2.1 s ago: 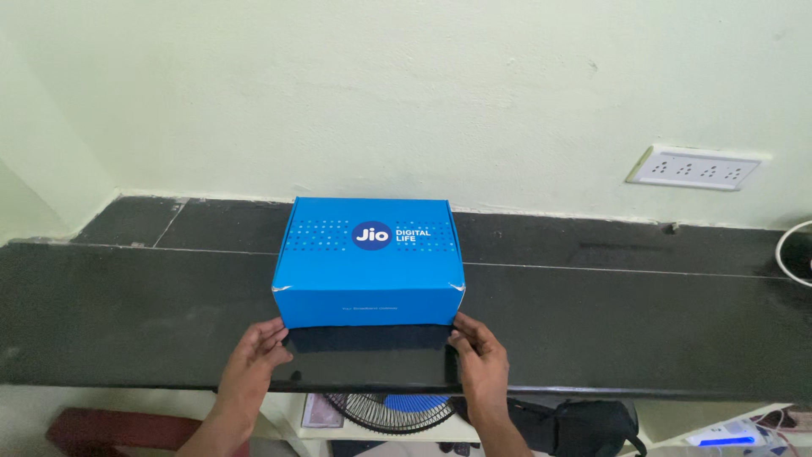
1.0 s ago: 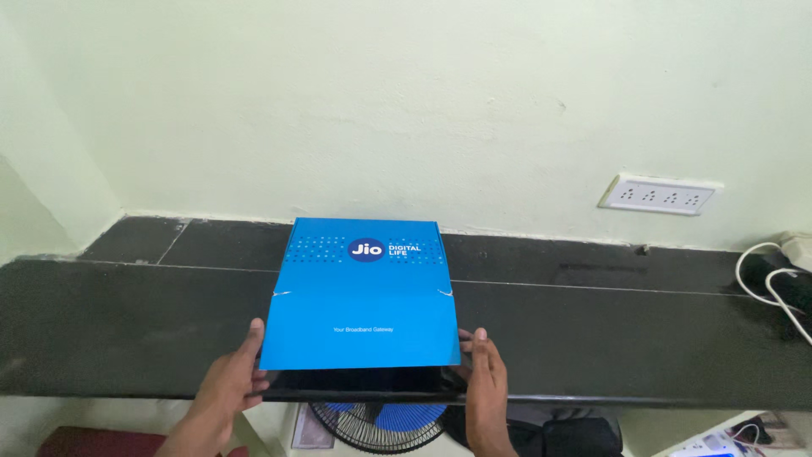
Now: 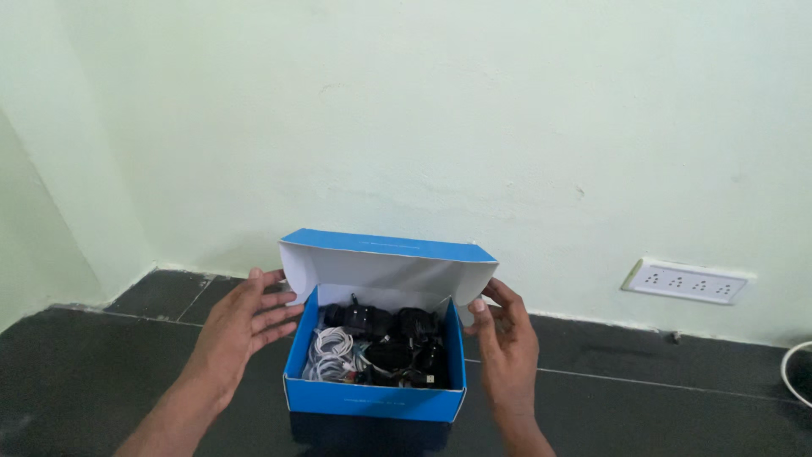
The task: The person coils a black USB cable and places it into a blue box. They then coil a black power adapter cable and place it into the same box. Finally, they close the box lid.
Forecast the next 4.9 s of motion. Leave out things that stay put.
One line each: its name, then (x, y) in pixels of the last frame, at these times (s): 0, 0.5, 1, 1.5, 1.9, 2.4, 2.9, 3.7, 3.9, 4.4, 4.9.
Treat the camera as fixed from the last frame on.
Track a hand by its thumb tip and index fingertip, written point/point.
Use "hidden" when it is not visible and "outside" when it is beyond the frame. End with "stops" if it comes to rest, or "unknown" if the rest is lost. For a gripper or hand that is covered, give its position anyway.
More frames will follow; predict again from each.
blue Jio cardboard box with hinged lid: (381, 330) (375, 312) (373, 308) (370, 309) (374, 309) (374, 309) (374, 309) (374, 309) (374, 309) (382, 299) (382, 310)
left hand: (252, 267)/(283, 279) (293, 251)/(286, 260) (280, 230)/(285, 248) (289, 263)/(280, 269) (320, 322)/(315, 316) (336, 382)/(353, 375) (320, 405)/(351, 396) (280, 286)/(287, 278) (265, 251)/(232, 224) (300, 259)/(295, 272) (312, 276)/(297, 249)
right hand: (483, 300)/(487, 282) (459, 286)/(475, 251) (459, 291)/(464, 285) (448, 318)/(460, 295) (416, 338)/(417, 322) (394, 368)/(386, 359) (392, 368)/(386, 363) (427, 282)/(426, 273) (490, 262)/(514, 240) (464, 271)/(485, 247) (461, 292)/(482, 254)

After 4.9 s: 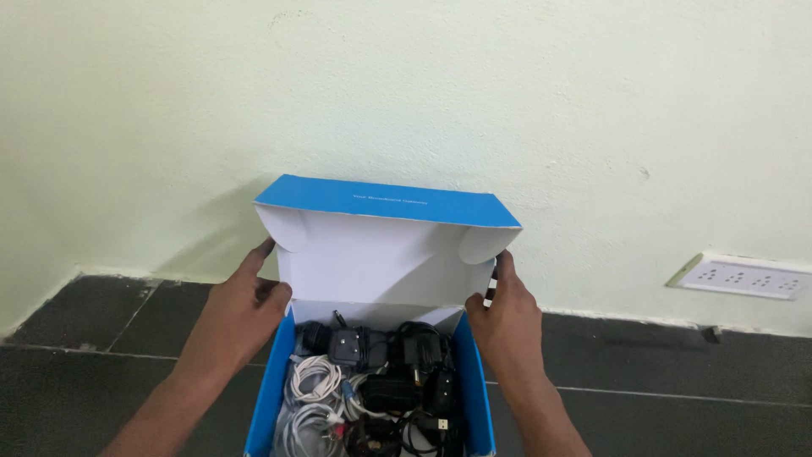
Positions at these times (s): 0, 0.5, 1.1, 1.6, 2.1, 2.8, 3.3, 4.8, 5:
blue Jio cardboard box with hinged lid: (378, 324) (387, 342) (359, 380) (354, 381) (349, 397) (346, 405) (345, 411) (349, 407) (351, 401)
left hand: (287, 285)/(268, 247) (301, 333)/(297, 298) (224, 315)/(249, 332) (218, 358)/(231, 389) (217, 395)/(243, 435) outside/(219, 423) outside/(219, 418) outside/(234, 408) outside/(229, 418)
right hand: (474, 298)/(500, 250) (480, 336)/(488, 306) (499, 329)/(491, 339) (483, 373)/(491, 402) (475, 423)/(475, 433) (456, 441)/(466, 423) (454, 446)/(464, 417) outside/(452, 396) outside/(448, 398)

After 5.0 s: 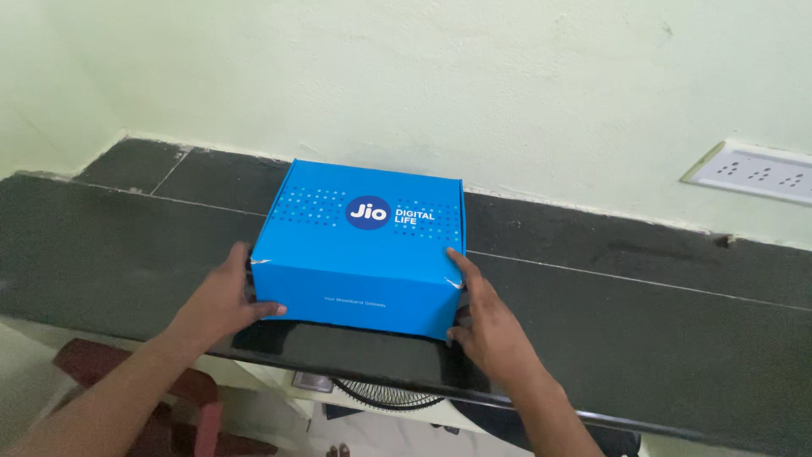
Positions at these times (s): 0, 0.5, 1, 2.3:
blue Jio cardboard box with hinged lid: (360, 250) (358, 243) (356, 238) (363, 234)
left hand: (285, 307)/(255, 260) (283, 300)/(256, 270) (269, 302)/(247, 270) (244, 214)/(268, 203)
right hand: (449, 335)/(449, 249) (449, 313)/(454, 266) (448, 311)/(452, 261) (576, 203)/(524, 182)

